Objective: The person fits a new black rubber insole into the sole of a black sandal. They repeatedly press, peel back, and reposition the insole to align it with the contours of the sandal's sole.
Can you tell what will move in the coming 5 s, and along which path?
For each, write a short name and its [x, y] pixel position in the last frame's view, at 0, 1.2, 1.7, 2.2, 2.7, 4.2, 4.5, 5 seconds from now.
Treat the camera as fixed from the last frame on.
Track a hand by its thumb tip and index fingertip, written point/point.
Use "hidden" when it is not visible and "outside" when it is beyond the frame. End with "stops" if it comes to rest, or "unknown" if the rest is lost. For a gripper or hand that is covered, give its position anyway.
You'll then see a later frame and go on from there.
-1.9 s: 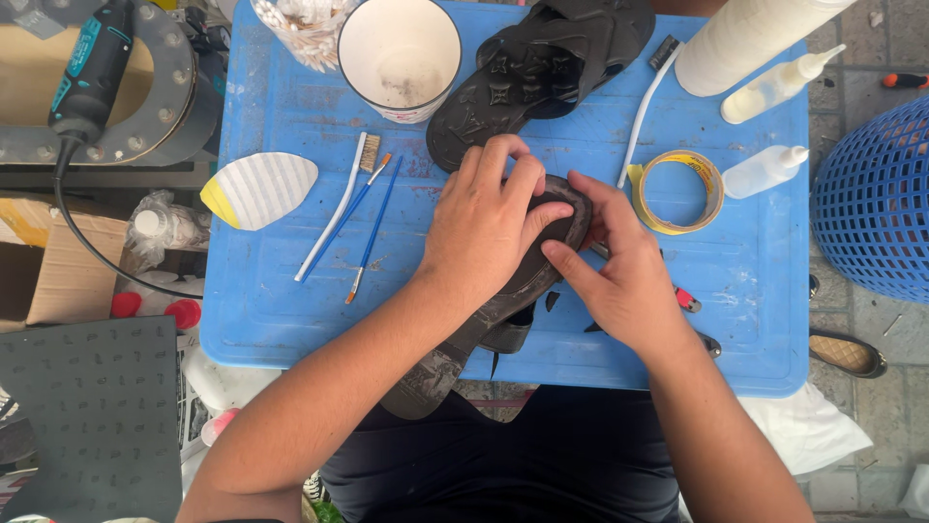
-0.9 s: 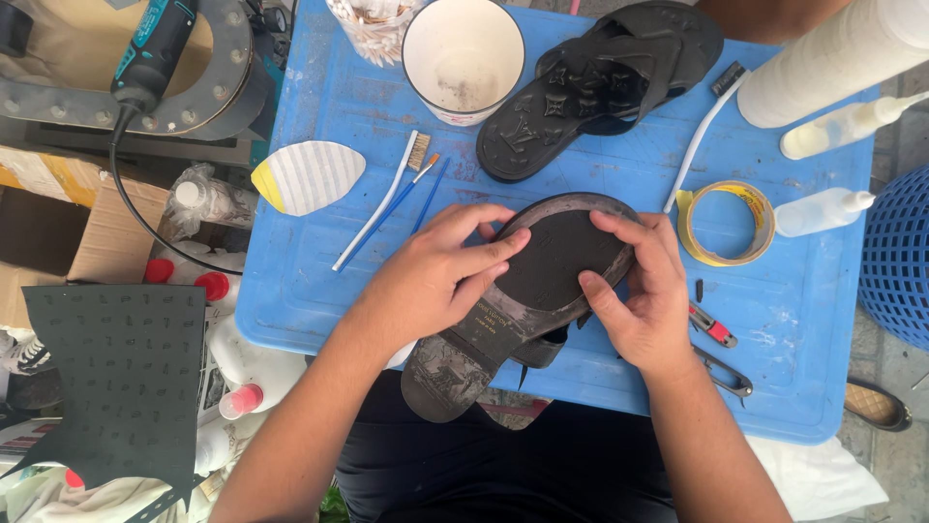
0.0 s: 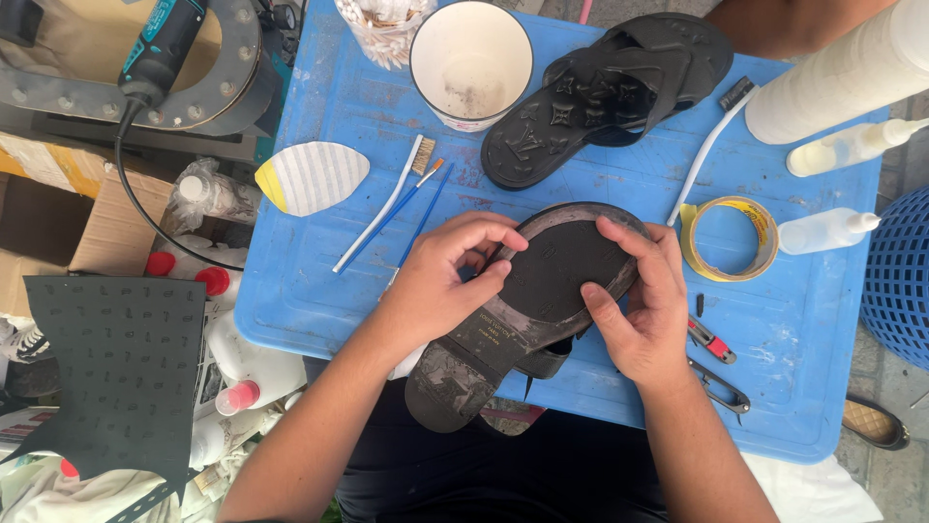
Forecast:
black sandal with worn sole: [520, 312] [533, 312] [535, 294] [539, 311] [517, 306] stops
black oval rubber insole: [563, 269] [568, 266] [558, 268] [531, 260] [619, 313] [399, 291] [378, 220] [382, 210]
black thread snips: [717, 386] [717, 386] [717, 386] [717, 386] [717, 386] [717, 386] [717, 386] [660, 368]
left hand: [507, 267]/[520, 244] [546, 315]/[539, 236] [573, 323]/[533, 216] [493, 249]/[501, 257] [589, 348]/[591, 284] [392, 214]/[372, 238] [366, 216]/[345, 153] [413, 251]/[365, 179]
right hand: [582, 288]/[603, 224] [594, 287]/[634, 217] [620, 276]/[627, 231] [621, 279]/[648, 229] [672, 295]/[636, 291] [558, 357]/[578, 332] [609, 380]/[631, 361] [670, 394]/[685, 368]

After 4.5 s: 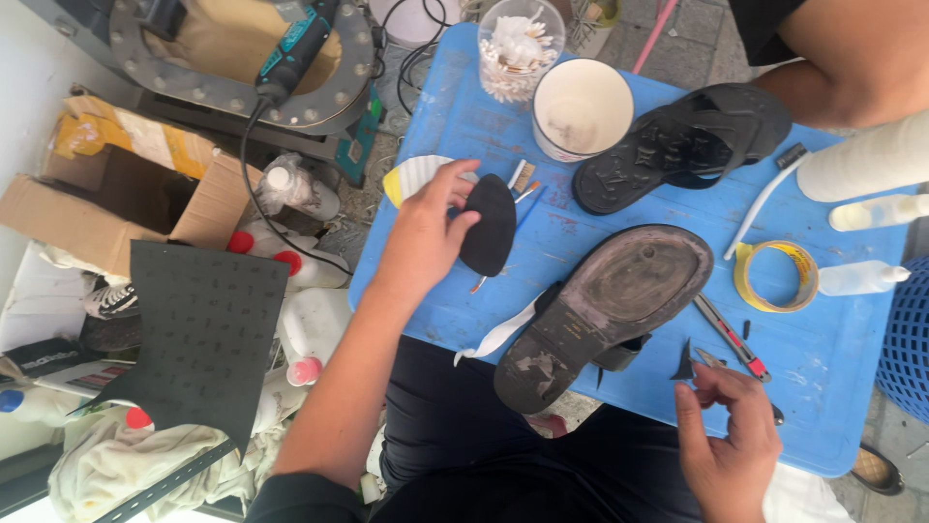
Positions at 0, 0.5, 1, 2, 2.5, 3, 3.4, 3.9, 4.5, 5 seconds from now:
black sandal with worn sole: [602, 314] [602, 314] [602, 314] [593, 327] [586, 329] [588, 331] [555, 370] [621, 368] [449, 339] [534, 312]
black oval rubber insole: [488, 225] [489, 218] [466, 172] [461, 185] stops
black thread snips: [737, 384] [721, 383] [748, 401] [825, 351] [818, 361] [807, 358] [773, 388] [773, 388] [773, 388] [729, 331]
left hand: [478, 220]/[473, 166] [510, 256]/[483, 189] [475, 203]/[465, 141] [589, 284]/[579, 244] [594, 294]/[588, 231] [594, 295]/[577, 233] [560, 334]/[542, 264] [637, 339]/[623, 274] [432, 307]/[404, 257] [559, 356]/[557, 315]
right hand: [679, 387]/[703, 371] [729, 408]/[746, 385] [749, 421]/[764, 402] [769, 365]/[782, 353] [801, 364]/[829, 352] [798, 377]/[827, 360] [722, 362]/[743, 346] [618, 308]/[627, 286] [691, 290]/[703, 264] [728, 337]/[740, 323]

